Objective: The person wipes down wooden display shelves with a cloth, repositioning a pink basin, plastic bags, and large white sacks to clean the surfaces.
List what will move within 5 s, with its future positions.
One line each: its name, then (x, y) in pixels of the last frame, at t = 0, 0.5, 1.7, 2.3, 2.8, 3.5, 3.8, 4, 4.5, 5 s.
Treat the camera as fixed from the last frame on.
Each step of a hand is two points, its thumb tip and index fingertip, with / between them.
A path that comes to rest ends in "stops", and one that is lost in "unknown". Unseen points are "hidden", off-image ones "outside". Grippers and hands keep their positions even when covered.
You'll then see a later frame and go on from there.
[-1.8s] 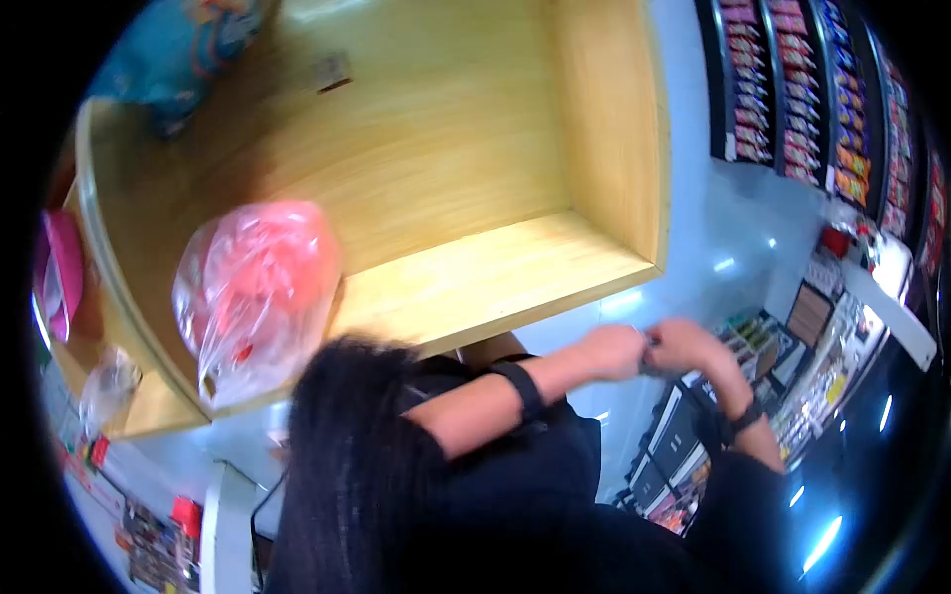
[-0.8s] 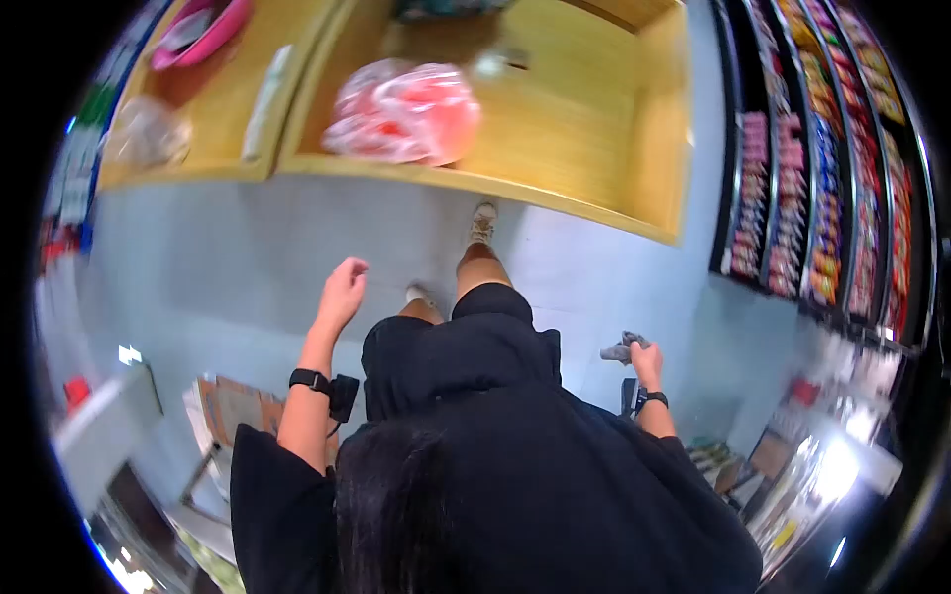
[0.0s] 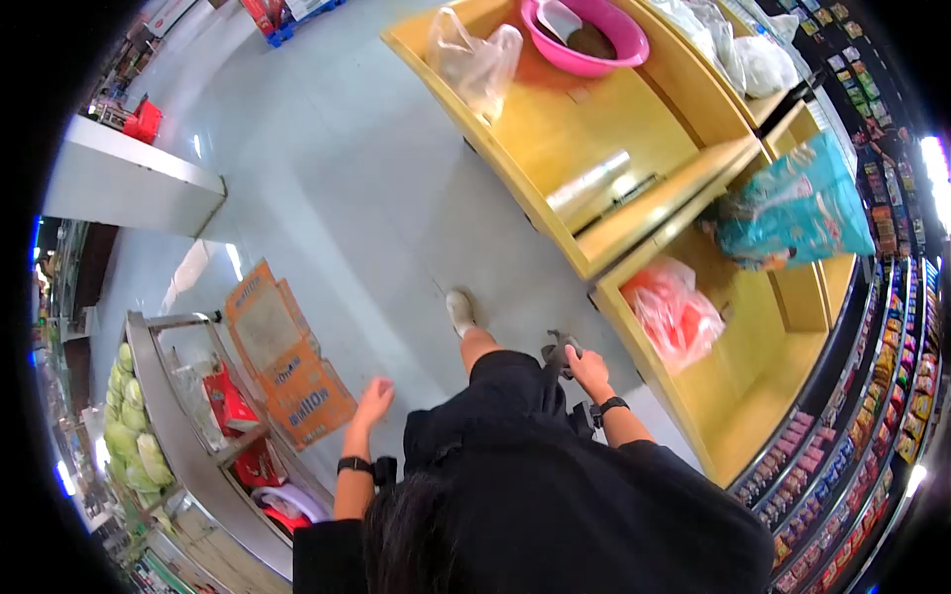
gray cleaning cloth: (559, 353) (453, 191) (365, 108) (360, 37) outside outside outside outside outside outside
left hand: (386, 395)/(385, 388) (314, 328)/(318, 326) (306, 39)/(308, 42) outside outside outside outside outside outside outside
right hand: (566, 342)/(577, 351) (471, 204)/(479, 204) (367, 123)/(370, 136) (365, 39)/(360, 48) outside outside outside outside outside outside

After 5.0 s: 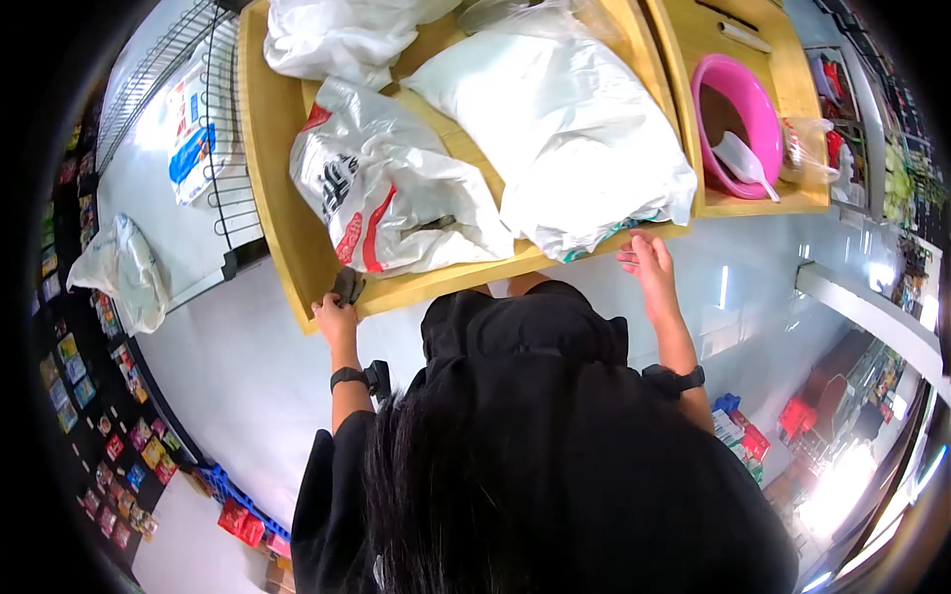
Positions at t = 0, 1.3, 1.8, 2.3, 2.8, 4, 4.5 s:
gray cleaning cloth: (346, 287) (342, 310) stops
large white sack with green trim: (565, 137) (600, 142) (654, 149) (686, 158) (683, 149) (521, 144) (521, 144)
left hand: (342, 305)/(334, 294) (551, 245)/(545, 228) (571, 231)/(557, 217) (571, 219)/(553, 201) (626, 235)/(604, 193) (372, 247)/(364, 256) (339, 253)/(347, 261)
right hand: (640, 234)/(634, 230) (681, 198)/(690, 178) (790, 171)/(771, 163) (825, 163)/(815, 165) (788, 170)/(776, 160) (680, 287)/(686, 301) (463, 205)/(490, 198)

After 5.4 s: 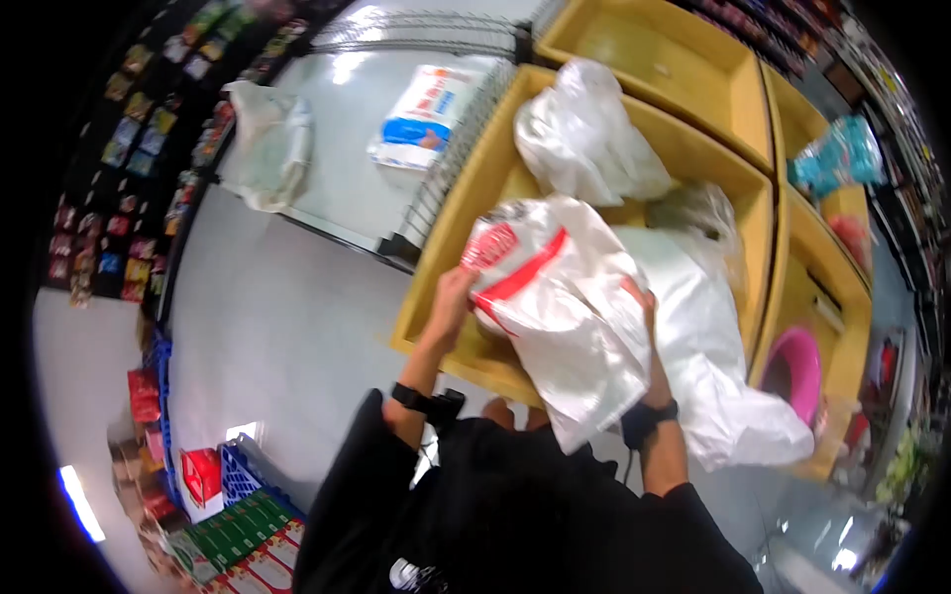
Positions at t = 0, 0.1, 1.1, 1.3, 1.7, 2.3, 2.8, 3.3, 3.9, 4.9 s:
white sack with red and black print: (565, 304) (574, 315) (306, 265) (295, 218) (286, 145) (315, 124) (317, 113) stops
left hand: (492, 278)/(503, 285) (494, 278)/(508, 281) (177, 194)/(192, 201) (197, 169)/(208, 168) (206, 137)/(212, 139) (246, 122)/(256, 123) (319, 238)/(332, 228) (420, 363)/(439, 352) (444, 370)/(454, 353) (563, 267)/(563, 257)

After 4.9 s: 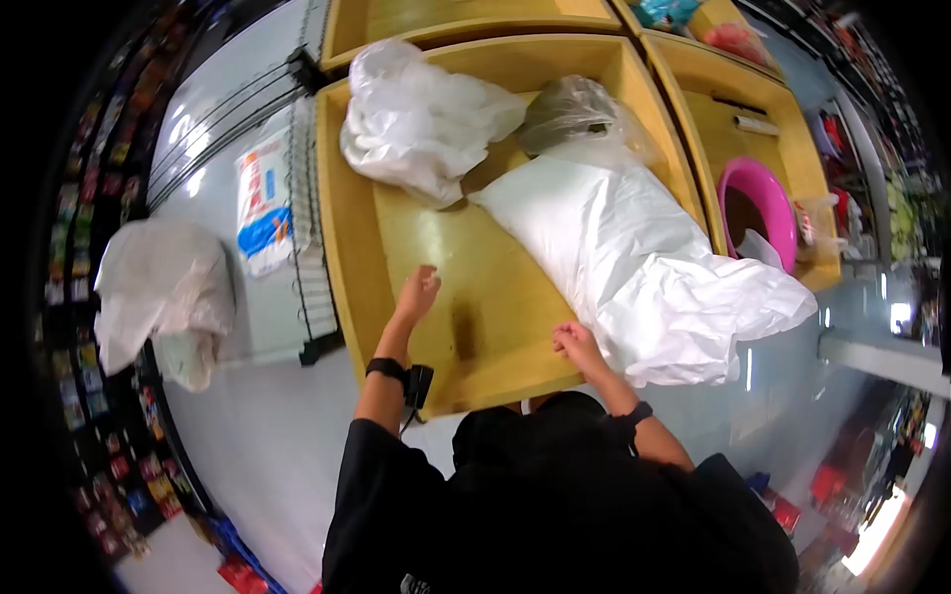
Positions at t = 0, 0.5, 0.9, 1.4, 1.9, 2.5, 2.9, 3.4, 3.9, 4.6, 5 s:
crumpled white sack with translucent liner: (423, 122) (413, 127) (420, 173) (444, 277) (470, 302) (421, 298) (178, 292) (207, 265) (205, 277) stops
left hand: (438, 269)/(433, 257) (428, 161)/(427, 157) (397, 254)/(397, 242) (406, 340)/(406, 344) (405, 338)/(407, 343) (284, 373)/(285, 391) (103, 400)/(100, 394) (238, 343)/(222, 326) (215, 374)/(207, 368) (484, 292)/(482, 287) (538, 226)/(540, 225)
right hand: (557, 337)/(553, 336) (589, 321)/(585, 320) (542, 263)/(550, 265) (516, 276)/(507, 280) (552, 311)/(555, 314) (559, 255)/(532, 240) (153, 128)/(156, 127) (242, 249)/(267, 201) (513, 246)/(517, 243) (619, 162)/(625, 144) (624, 123)/(629, 129)

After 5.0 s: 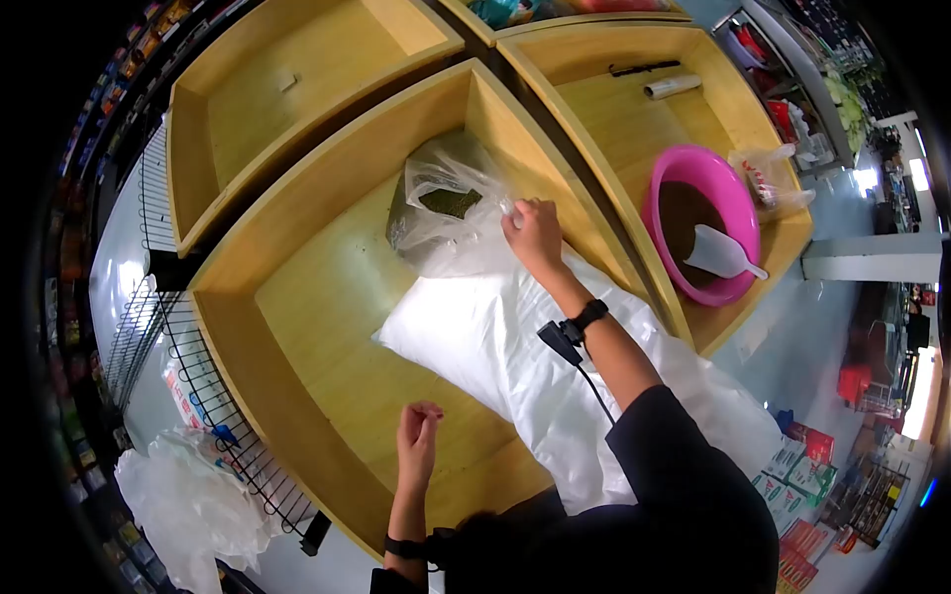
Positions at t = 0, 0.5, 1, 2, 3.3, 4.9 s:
clear plastic bag of dark grains: (449, 211) (426, 220) (328, 401) outside outside (230, 562)
left hand: (433, 411)/(435, 409) (440, 455)/(441, 451) (405, 486)/(416, 467) outside outside outside/(316, 584)
right hand: (505, 210)/(516, 212) (465, 226)/(466, 237) (355, 342)/(376, 371) outside unknown

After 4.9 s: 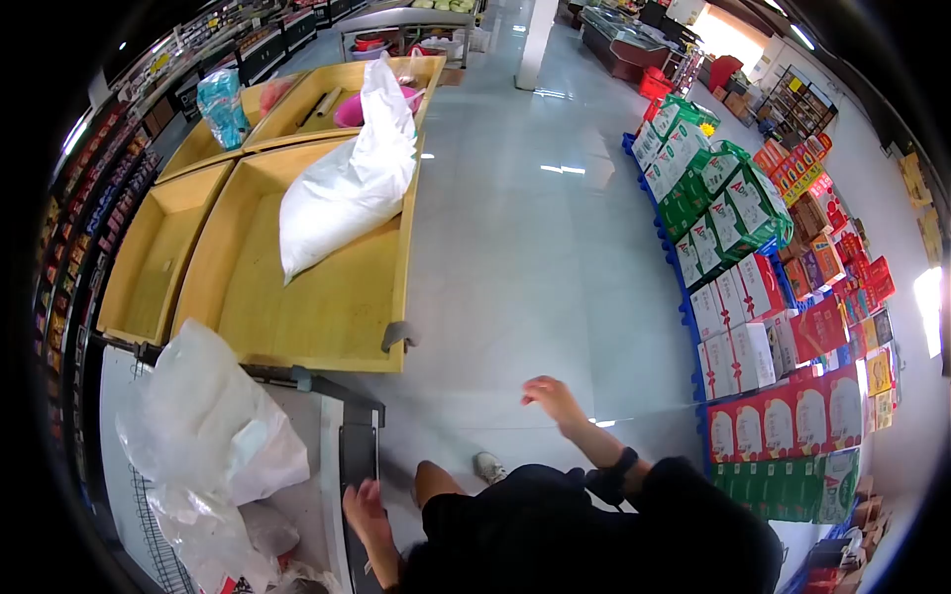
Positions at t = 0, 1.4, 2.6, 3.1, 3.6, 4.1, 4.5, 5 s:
gray cleaning cloth: (397, 337) (397, 343) (407, 199) (407, 219) (428, 209) (410, 206) (404, 237) (403, 263)
left hand: (363, 476)/(359, 468) (390, 334)/(383, 333) (409, 232)/(392, 213) (399, 237)/(388, 236) (422, 217)/(418, 221) (408, 215)/(406, 219) (402, 262)/(400, 266) (430, 249)/(407, 255)
right hand: (541, 385)/(539, 381) (414, 265)/(414, 270) (414, 195)/(403, 194) (417, 197)/(412, 193) (438, 193)/(433, 190) (410, 202)/(404, 195) (423, 259)/(396, 245) (431, 239)/(414, 249)

